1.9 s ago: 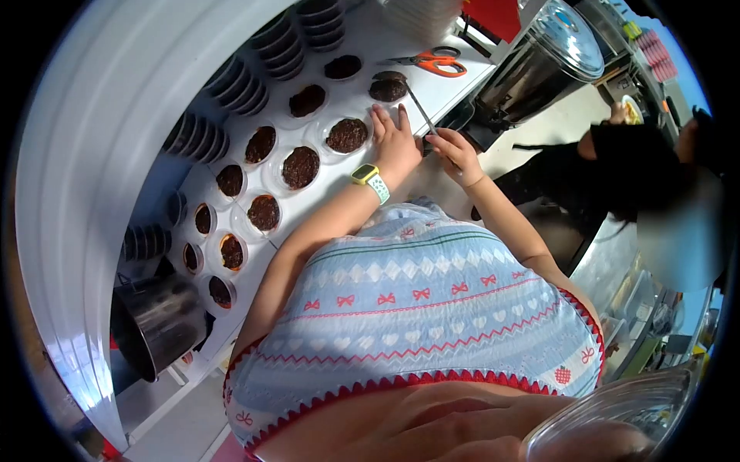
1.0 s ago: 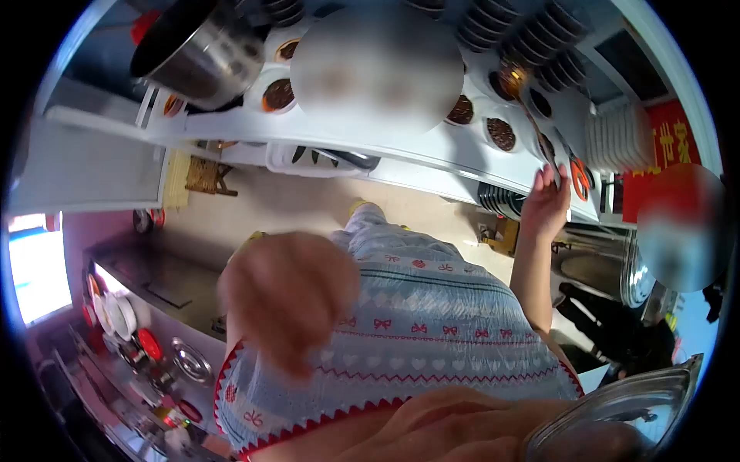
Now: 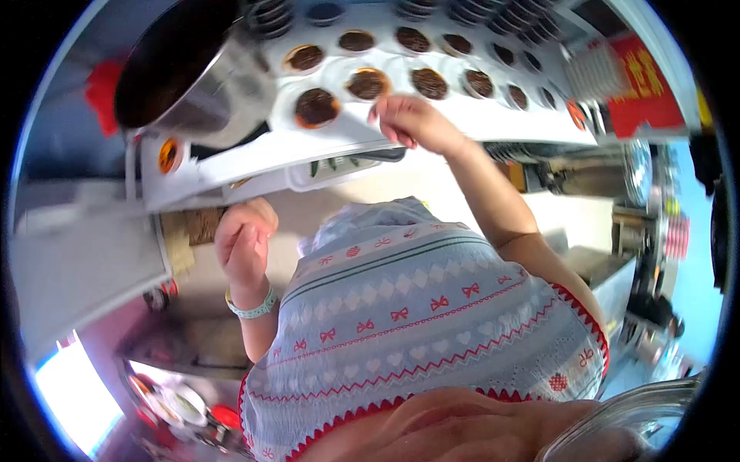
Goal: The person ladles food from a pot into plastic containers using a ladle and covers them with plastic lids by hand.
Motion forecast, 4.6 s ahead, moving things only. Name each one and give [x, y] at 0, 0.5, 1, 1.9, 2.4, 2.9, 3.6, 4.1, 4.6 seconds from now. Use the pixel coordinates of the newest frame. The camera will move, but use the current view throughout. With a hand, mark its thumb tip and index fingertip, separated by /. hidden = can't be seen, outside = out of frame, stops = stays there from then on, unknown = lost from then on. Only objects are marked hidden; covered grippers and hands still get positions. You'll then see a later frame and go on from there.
clear plastic container of dark sauce: [517, 97] [517, 97] [536, 93] [535, 106] [538, 133] [528, 185] [498, 173] [494, 167] [493, 167]
left hand: [254, 225]/[263, 230] [446, 167]/[448, 176] [529, 174]/[531, 180] [541, 176]/[544, 181] [547, 157]/[542, 149] [547, 175]/[539, 176] [511, 166]/[516, 168] [510, 166]/[509, 168] [509, 168]/[506, 167]
right hand: [380, 112]/[371, 124] [568, 122]/[564, 123] [563, 109]/[563, 101] [572, 123]/[568, 111] [579, 149]/[574, 135] [560, 199]/[559, 188] [536, 161]/[534, 160] [528, 161]/[524, 159] [528, 164]/[526, 163]

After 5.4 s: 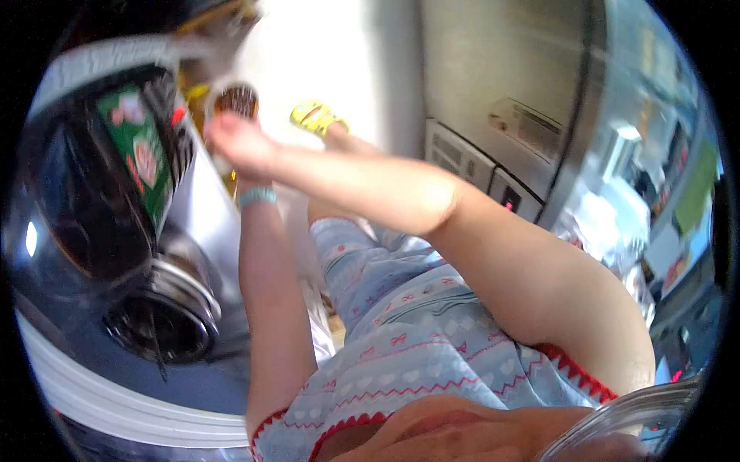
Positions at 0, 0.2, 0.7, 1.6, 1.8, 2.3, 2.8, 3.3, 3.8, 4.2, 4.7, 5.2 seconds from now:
clear plastic container of dark sauce: [237, 103] [268, 110] [406, 145] [530, 156] [536, 165] [538, 165] [544, 167] [549, 159] [402, 318] [283, 405] [231, 408] [192, 422]
clear round plastic lid: hidden [546, 236] [546, 236] [546, 216] [551, 220] [551, 227] [589, 251] [584, 187] [421, 402] [306, 449] [250, 449] outside
left hand: [229, 138]/[221, 126] [254, 133]/[243, 121] [382, 155]/[375, 107] [534, 150]/[529, 128] [542, 156]/[539, 135] [545, 156]/[539, 137] [549, 162]/[546, 142] [561, 165]/[548, 123] [374, 364]/[334, 335] [262, 423]/[241, 406] [217, 423]/[200, 403] [188, 434]/[167, 417]
right hand: [209, 129]/[209, 137] [283, 152]/[275, 150] [519, 210]/[532, 208] [516, 209]/[517, 210] [520, 212]/[524, 211] [527, 223]/[532, 222] [575, 240]/[573, 232] [576, 146]/[562, 140] [438, 308]/[379, 272] [249, 431]/[244, 416] [192, 436]/[196, 415] [152, 442]/[160, 427]

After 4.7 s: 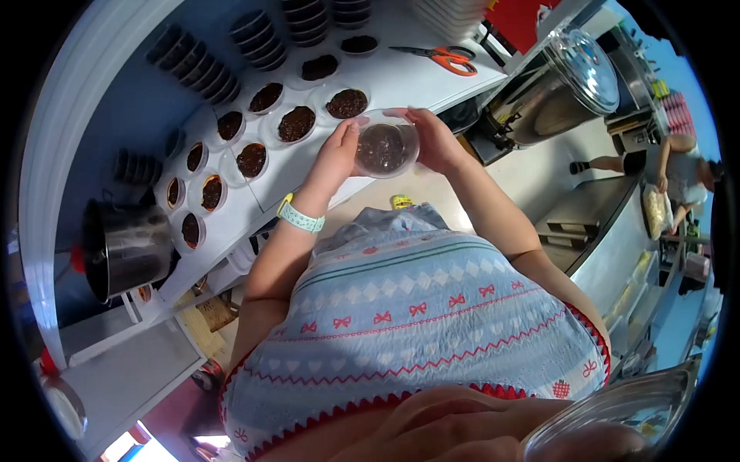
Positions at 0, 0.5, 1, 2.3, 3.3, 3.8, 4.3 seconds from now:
clear plastic container of dark sauce: [383, 148] [405, 111] [408, 101] outside [408, 55] hidden hidden
clear round plastic lid: [385, 143] [410, 103] [412, 93] outside [411, 44] hidden hidden
left hand: [352, 124]/[360, 119] [369, 90]/[380, 84] [385, 86]/[389, 100] outside [380, 59]/[380, 57] outside outside
right hand: [412, 105]/[386, 114] [413, 66]/[392, 75] [403, 61]/[389, 77] [458, 27]/[432, 30] [435, 26]/[406, 28] [473, 48]/[450, 49] [464, 54]/[444, 60]

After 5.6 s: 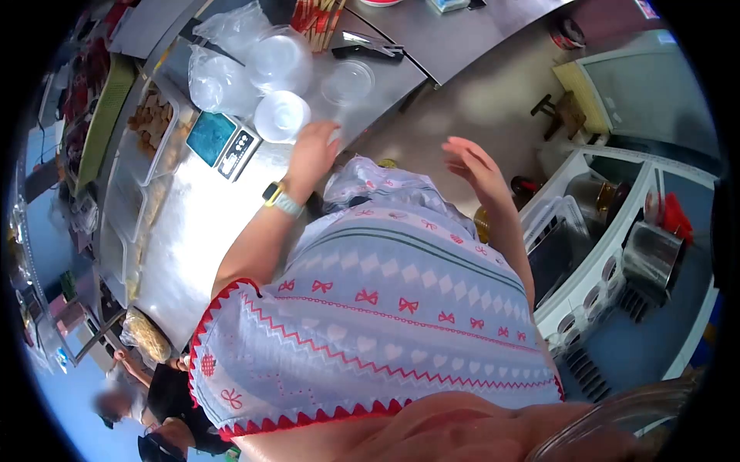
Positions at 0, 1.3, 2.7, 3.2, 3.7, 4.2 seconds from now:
clear plastic container of dark sauce: [525, 387] [525, 387] hidden hidden [503, 382] [497, 386]
clear round plastic lid: [348, 83] [525, 233] [551, 399] [533, 393] [506, 389] [500, 390]
left hand: [334, 145]/[333, 126] [530, 217]/[535, 205] [558, 392]/[555, 395] [540, 380]/[535, 382] [515, 374]/[514, 374] [512, 379]/[515, 377]
right hand: [463, 154]/[453, 141] [534, 286]/[553, 273] [524, 365]/[524, 382] [509, 373]/[514, 384] [492, 390]/[494, 385] [489, 391]/[492, 390]

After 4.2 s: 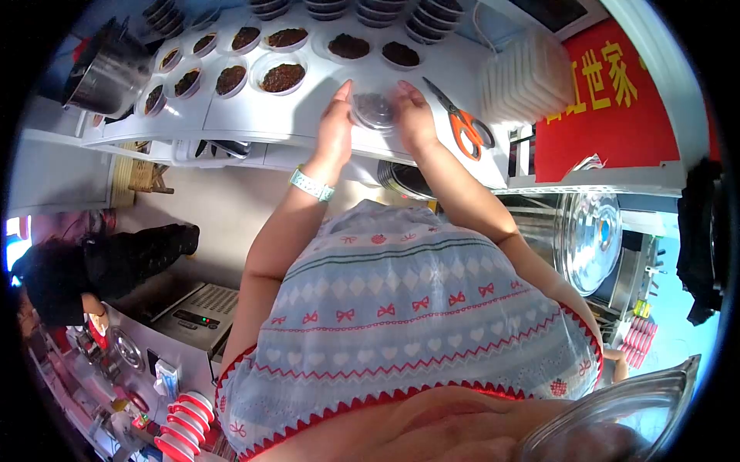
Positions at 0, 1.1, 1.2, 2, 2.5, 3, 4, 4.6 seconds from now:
clear plastic container of dark sauce: [373, 110] [374, 128] [370, 129] [295, 115] [146, 4] outside hidden hidden
clear round plastic lid: [375, 106] [380, 122] [376, 123] [319, 112] outside outside hidden hidden
left hand: [348, 99]/[350, 83] [350, 106]/[361, 97] [347, 111]/[361, 103] [289, 112]/[295, 106] [168, 6]/[169, 3] [195, 3]/outside [181, 8]/[187, 3] [178, 32]/[184, 30]
right hand: [399, 95]/[397, 84] [404, 96]/[384, 99] [404, 100]/[387, 99] [340, 76]/[319, 88] [321, 78]/[309, 70] [348, 134]/[341, 123] [382, 106]/[381, 100] [400, 93]/[400, 93]

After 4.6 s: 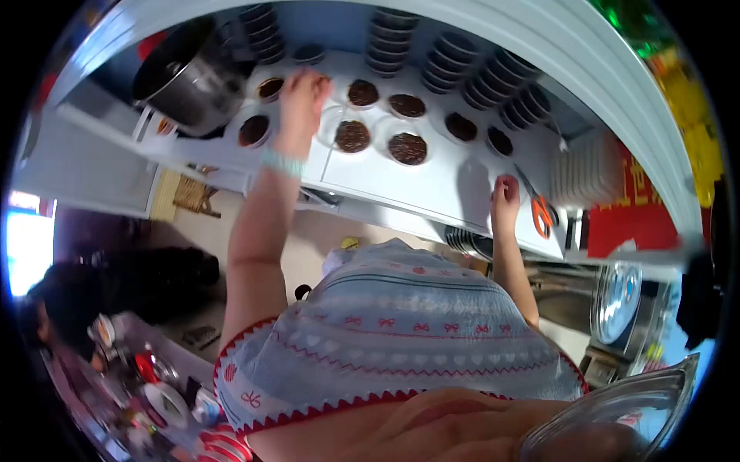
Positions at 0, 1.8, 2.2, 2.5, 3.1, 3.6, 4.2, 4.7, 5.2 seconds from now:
clear plastic container of dark sauce: hidden [216, 216] [222, 220] [201, 215] [185, 215] [190, 203] [202, 185] [249, 159] [404, 168]
clear round plastic lid: hidden [213, 215] [220, 219] [199, 213] [184, 214] [188, 201] [200, 184] [246, 157] [405, 167]
clear round plastic lid: [503, 181] [503, 181] [503, 181] [503, 181] [503, 181] [503, 181] [503, 181] [503, 181] [462, 174]
lidded plastic sauce container: [308, 55] [324, 52] outside [275, 5] [283, 4] [296, 13] hidden hidden hidden
stack of lidded sauce containers: [262, 35] [262, 35] [262, 35] [262, 35] [273, 34] [283, 37] [336, 42] [290, 37] [290, 37]
left hand: [304, 72]/[310, 71] [209, 238]/[210, 240] [216, 242]/[217, 243] [194, 235]/[195, 237] [178, 234]/[179, 236] [180, 222]/[181, 222] [189, 203]/[190, 203] [222, 171]/[229, 170] [382, 170]/[384, 149]
right hand: [497, 179]/[496, 179] [331, 48]/[333, 49] outside outside/[283, 2] [297, 49]/[300, 51] [315, 45]/[313, 47] [354, 57]/[355, 57] [364, 115]/[354, 118] [455, 174]/[470, 165]

